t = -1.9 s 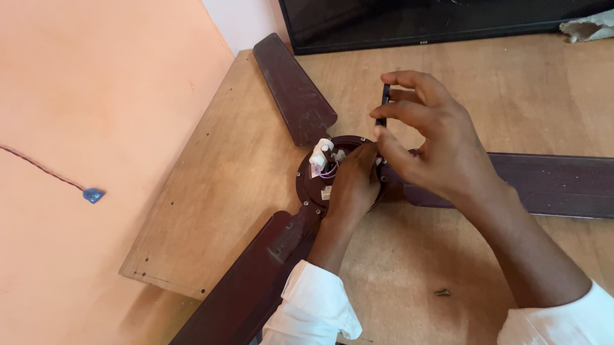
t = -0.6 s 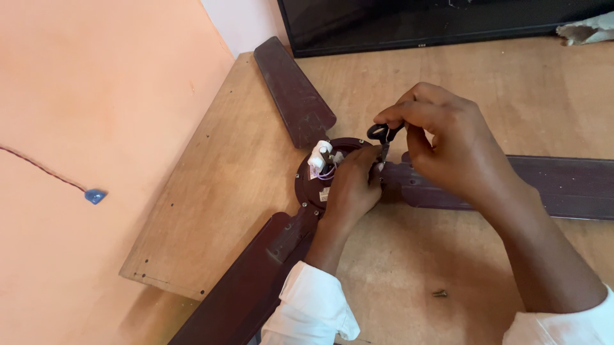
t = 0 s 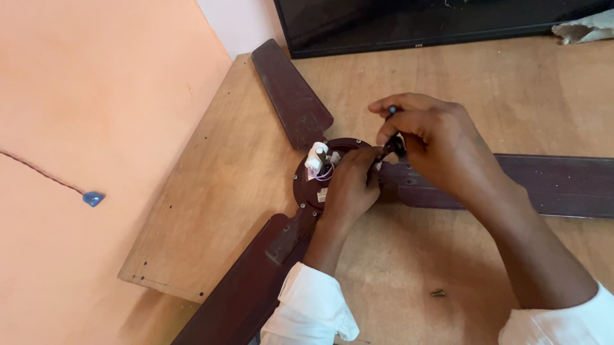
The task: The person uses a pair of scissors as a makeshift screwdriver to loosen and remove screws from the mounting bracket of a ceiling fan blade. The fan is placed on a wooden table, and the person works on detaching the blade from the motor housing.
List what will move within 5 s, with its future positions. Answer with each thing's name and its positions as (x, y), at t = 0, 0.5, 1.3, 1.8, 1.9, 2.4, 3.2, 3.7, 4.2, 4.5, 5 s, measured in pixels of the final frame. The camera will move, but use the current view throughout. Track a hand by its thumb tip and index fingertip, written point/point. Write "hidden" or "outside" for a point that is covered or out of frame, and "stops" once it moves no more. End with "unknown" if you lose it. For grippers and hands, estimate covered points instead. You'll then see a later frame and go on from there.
black-handled scissors: (389, 148) (385, 148) (425, 133) (482, 159) (483, 161) (481, 163) (475, 161) (473, 159) (473, 158) (477, 157) (489, 153)
small metal screw: (437, 293) (437, 293) (437, 293) (437, 293) (437, 293) (437, 293) (437, 293) (451, 296) stops
small metal screw: hidden hidden hidden (410, 207) (421, 231) (428, 277) (428, 306) stops
left hand: (370, 170)/(380, 149) (371, 169)/(379, 149) (368, 170)/(376, 158) (420, 226)/(424, 219) (430, 256)/(435, 250) (422, 285)/(430, 283) (424, 264)/(436, 246) (437, 300)/(452, 294) (441, 292)/(452, 291) (450, 280)/(465, 272) (387, 194)/(386, 161)
right hand: (401, 137)/(382, 133) (406, 135)/(379, 128) (472, 118)/(447, 112) (525, 162)/(523, 147) (527, 166)/(521, 146) (519, 165)/(516, 146) (515, 165)/(512, 147) (511, 163)/(508, 146) (511, 163)/(506, 146) (515, 160)/(515, 142) (524, 157)/(527, 142)

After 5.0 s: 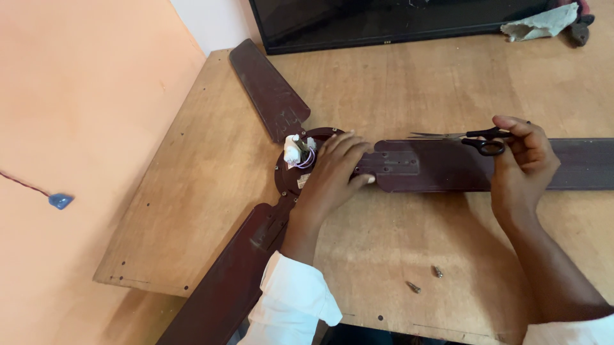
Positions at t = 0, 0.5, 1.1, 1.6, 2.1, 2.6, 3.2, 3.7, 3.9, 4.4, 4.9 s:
black-handled scissors: (464, 138) (507, 121) (490, 126) (475, 143) (471, 148) (472, 151) (472, 157) (503, 158) (503, 164) (490, 170) (481, 167)
maroon ceiling fan: (316, 167) (316, 167) (316, 167) (316, 167) (316, 174) (319, 188) (322, 264) (311, 292) (308, 291) (313, 286) (335, 230)
maroon fan blade: (504, 165) (522, 175) (583, 182) (572, 192) stops
left hand: (371, 180)/(370, 148) (402, 197)/(404, 175) (450, 214)/(448, 197) (412, 175)/(405, 161) (319, 153)/(290, 142) (317, 170)/(295, 159) (321, 254)/(300, 227) (316, 289)/(315, 249) (314, 284)/(300, 239) (314, 274)/(299, 240) (339, 214)/(329, 185)
right hand: (496, 140)/(498, 125) (541, 127)/(555, 108) (523, 132)/(532, 116) (503, 146)/(511, 132) (497, 150)/(505, 131) (498, 153)/(504, 134) (497, 154)/(502, 139) (531, 148)/(535, 137) (537, 148)/(536, 135) (528, 144)/(526, 132) (523, 138)/(528, 127)

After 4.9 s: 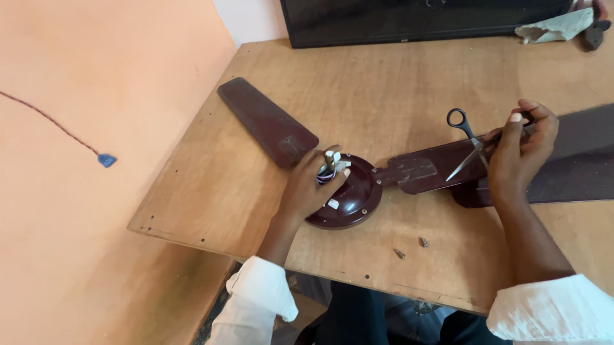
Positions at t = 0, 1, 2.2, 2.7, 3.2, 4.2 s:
black-handled scissors: (477, 145) (461, 136) (440, 139) (437, 139) (425, 142) (406, 114)
maroon ceiling fan: (341, 191) (354, 155) (351, 152) (351, 152) (346, 151) (352, 152)
left hand: (345, 171)/(339, 148) (362, 139)/(356, 115) (401, 138)/(403, 129) (415, 137)/(421, 128) (414, 146)/(413, 134) (399, 133)/(403, 120)
right hand: (515, 118)/(521, 109) (496, 113)/(508, 103) (468, 130)/(517, 105) (465, 128)/(505, 104) (449, 127)/(477, 97) (416, 94)/(425, 70)

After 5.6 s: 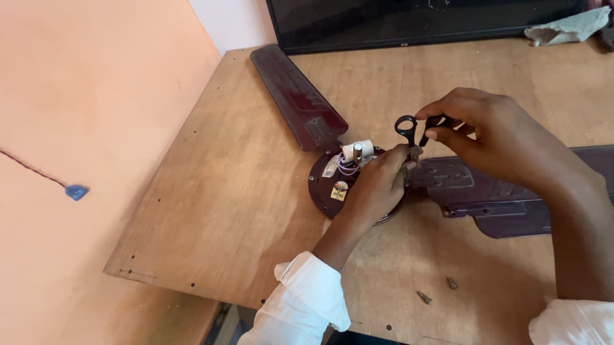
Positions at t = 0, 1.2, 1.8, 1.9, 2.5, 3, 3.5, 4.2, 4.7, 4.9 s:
left hand: (403, 168)/(415, 151) (398, 171)/(412, 149) (400, 172)/(413, 150) (399, 173)/(413, 150) (402, 171)/(415, 151) (405, 171)/(416, 154) (404, 172)/(414, 155) (416, 173)/(417, 157) (414, 169)/(418, 155) (413, 169)/(415, 160)
right hand: (437, 134)/(422, 114) (433, 127)/(416, 109) (435, 127)/(421, 109) (436, 126)/(423, 108) (443, 121)/(425, 105) (447, 124)/(419, 110) (420, 138)/(421, 117) (417, 128)/(421, 115) (410, 125)/(419, 113) (406, 133)/(412, 119)

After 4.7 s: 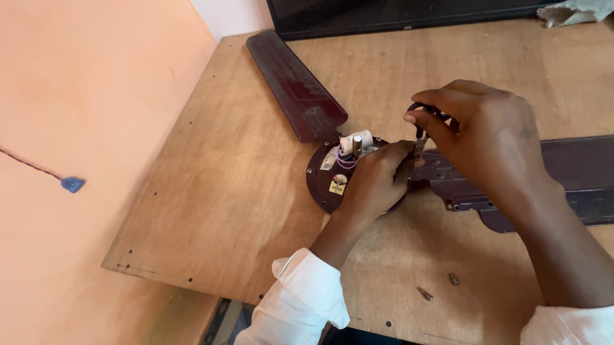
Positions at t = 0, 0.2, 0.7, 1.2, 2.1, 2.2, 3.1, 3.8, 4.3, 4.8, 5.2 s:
left hand: (415, 161)/(419, 146) (413, 161)/(417, 152) (412, 163)/(416, 154) (413, 162)/(415, 159) (422, 167)/(414, 158) (419, 164)/(415, 154) stops
right hand: (411, 115)/(420, 102) (406, 123)/(413, 109) (413, 134)/(419, 121) (420, 144)/(425, 135) (435, 152)/(427, 143) (424, 148)/(420, 138) (431, 124)/(402, 81) (420, 125)/(426, 100) (420, 127)/(422, 105) (425, 133)/(419, 102) (442, 120)/(422, 107)

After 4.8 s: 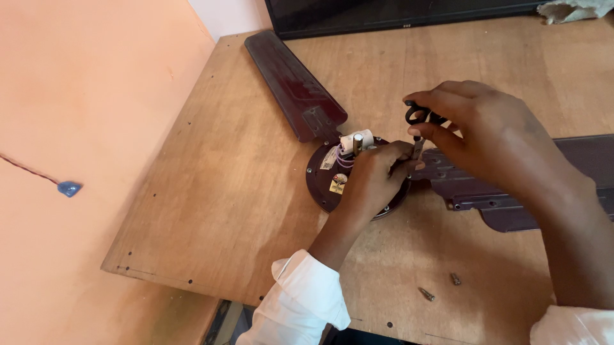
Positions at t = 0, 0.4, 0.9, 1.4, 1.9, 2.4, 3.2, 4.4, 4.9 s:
black-handled scissors: (419, 136) (420, 137) (415, 138) (416, 135) (419, 133) (420, 132) (419, 131) (438, 133) (422, 126)
left hand: (421, 163)/(416, 153) (423, 163)/(417, 152) (422, 165)/(413, 155) (420, 163)/(412, 153) (419, 162)/(413, 154) (419, 165)/(413, 154) (409, 165)/(414, 154) (412, 162)/(416, 153) (402, 160)/(412, 147)
right hand: (423, 131)/(417, 100) (439, 117)/(420, 105) (446, 123)/(411, 118) (426, 128)/(408, 97) (426, 115)/(432, 102) (443, 111)/(433, 104) (429, 105)/(437, 84) (454, 92)/(452, 76) (430, 105)/(438, 86)

